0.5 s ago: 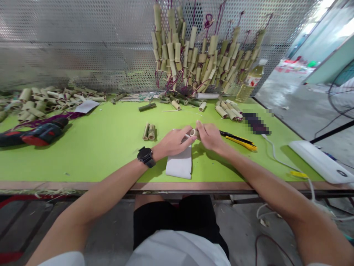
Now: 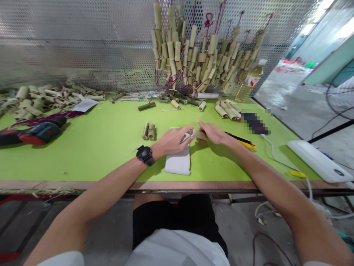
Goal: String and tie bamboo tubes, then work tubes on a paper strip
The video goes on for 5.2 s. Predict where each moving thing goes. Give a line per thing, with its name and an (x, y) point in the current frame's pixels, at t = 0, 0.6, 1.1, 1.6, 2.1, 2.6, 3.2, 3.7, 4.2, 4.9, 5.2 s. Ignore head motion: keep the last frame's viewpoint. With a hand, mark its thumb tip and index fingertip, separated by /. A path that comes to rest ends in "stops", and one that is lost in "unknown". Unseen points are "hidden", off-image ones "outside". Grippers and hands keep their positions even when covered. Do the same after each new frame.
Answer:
pale bamboo tube: (200, 135) (196, 128) (196, 132) (194, 135) (200, 141) (197, 135) (198, 137) (198, 137) (198, 139) (195, 136) (190, 135)
left hand: (193, 136)/(192, 131) (189, 138)/(185, 136) (194, 141)/(188, 143) (197, 138)/(189, 140) (195, 136)/(191, 136) (194, 136)/(191, 135) (193, 139)/(191, 135) (193, 140)/(190, 137) (193, 140)/(190, 137) (190, 142)/(184, 142) (189, 139)/(183, 140)
right hand: (196, 119)/(199, 140) (207, 110)/(199, 126) (201, 113)/(191, 135) (194, 119)/(198, 139) (194, 120)/(197, 140) (195, 119)/(195, 136) (195, 121)/(198, 139) (194, 122)/(198, 139) (193, 122)/(200, 142) (197, 117)/(196, 133) (192, 123)/(196, 140)

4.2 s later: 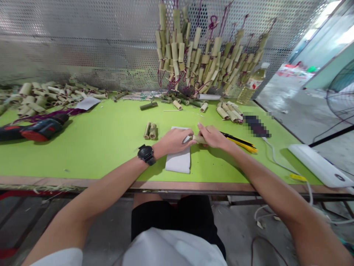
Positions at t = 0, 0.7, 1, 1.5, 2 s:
pale bamboo tube: (200, 140) (197, 137) (191, 135) (178, 122) (159, 107)
left hand: (195, 141)/(191, 137) (191, 143)/(186, 142) (190, 140)/(185, 140) (173, 125)/(171, 123) (153, 138)/(154, 123)
right hand: (195, 122)/(201, 143) (199, 118)/(198, 134) (194, 124)/(198, 141) (184, 141)/(184, 148) (181, 146)/(180, 148)

